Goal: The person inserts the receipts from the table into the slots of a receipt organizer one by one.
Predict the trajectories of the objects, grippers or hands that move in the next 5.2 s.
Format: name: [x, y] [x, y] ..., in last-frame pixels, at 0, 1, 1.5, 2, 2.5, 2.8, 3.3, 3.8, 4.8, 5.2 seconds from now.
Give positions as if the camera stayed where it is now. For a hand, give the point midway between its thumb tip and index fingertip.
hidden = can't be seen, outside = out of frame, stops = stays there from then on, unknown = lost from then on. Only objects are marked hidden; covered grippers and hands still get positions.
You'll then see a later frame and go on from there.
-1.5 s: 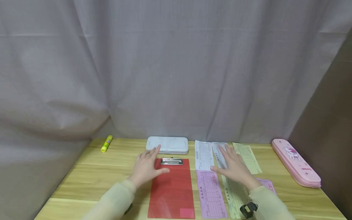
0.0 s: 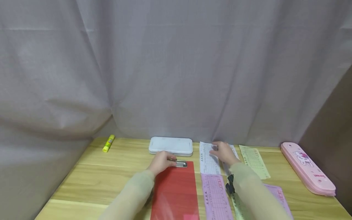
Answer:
white paper receipt: [208, 159] [208, 159] [208, 159] [205, 159] [207, 157] [209, 153] [214, 154] [213, 159] [187, 180] [180, 178]
right hand: [216, 147] [212, 147] [211, 147] [213, 147] [220, 142] [225, 142] [232, 144] [231, 153] [208, 175] [201, 174]

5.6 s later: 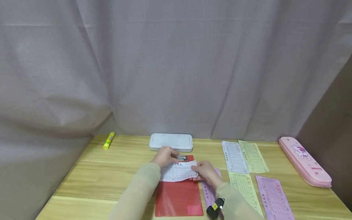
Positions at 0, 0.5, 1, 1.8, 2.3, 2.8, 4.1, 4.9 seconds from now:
right hand: [198, 168] [197, 166] [197, 163] [196, 162] [196, 161] [196, 161] [227, 152] [243, 145]

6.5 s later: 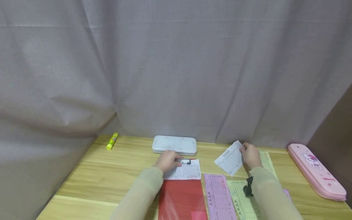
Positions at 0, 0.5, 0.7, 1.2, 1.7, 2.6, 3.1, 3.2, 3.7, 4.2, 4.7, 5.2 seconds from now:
white paper receipt: [230, 158] [230, 152] [229, 149] [227, 150] [219, 159] [201, 176] [192, 177] [190, 177] [183, 176] [182, 176] [182, 173] [182, 171]
right hand: [246, 147] [249, 147] [249, 147] [248, 151] [239, 158] [221, 173] [213, 174] [211, 174] [204, 173] [201, 172] [200, 170] [199, 170]

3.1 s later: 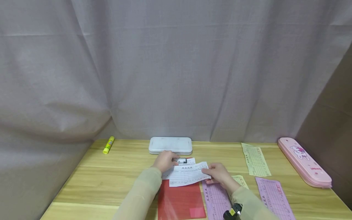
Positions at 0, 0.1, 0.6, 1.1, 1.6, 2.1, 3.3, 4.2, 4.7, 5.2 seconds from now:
white paper receipt: [189, 175] [187, 175] [180, 174] [179, 175] [180, 171] stops
right hand: [209, 171] [207, 171] [200, 171] [197, 170] [196, 168] [195, 168] [200, 170] [217, 164] [235, 159] [253, 156]

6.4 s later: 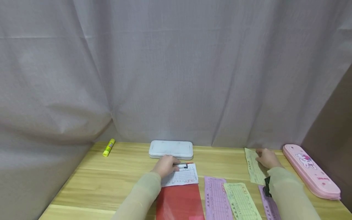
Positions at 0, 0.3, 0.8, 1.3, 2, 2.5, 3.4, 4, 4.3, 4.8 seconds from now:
yellow paper receipt: [255, 167] [253, 166] [249, 164] [249, 163] [247, 159] [239, 157] [218, 165] [202, 175] [198, 178] [189, 181]
right hand: [261, 154] [264, 155] [266, 156] [267, 154] [268, 155] [260, 155] [240, 165] [223, 173] [218, 174] [211, 178]

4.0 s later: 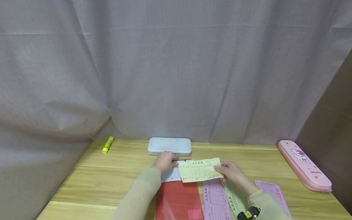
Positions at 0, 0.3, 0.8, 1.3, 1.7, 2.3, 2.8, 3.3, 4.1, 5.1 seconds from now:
yellow paper receipt: [200, 170] [196, 173] [187, 176] [181, 176] [179, 175] [180, 174] [180, 172] stops
right hand: [220, 168] [215, 170] [208, 173] [201, 173] [199, 173] [197, 172] [195, 171] [194, 172] [205, 167] [213, 173]

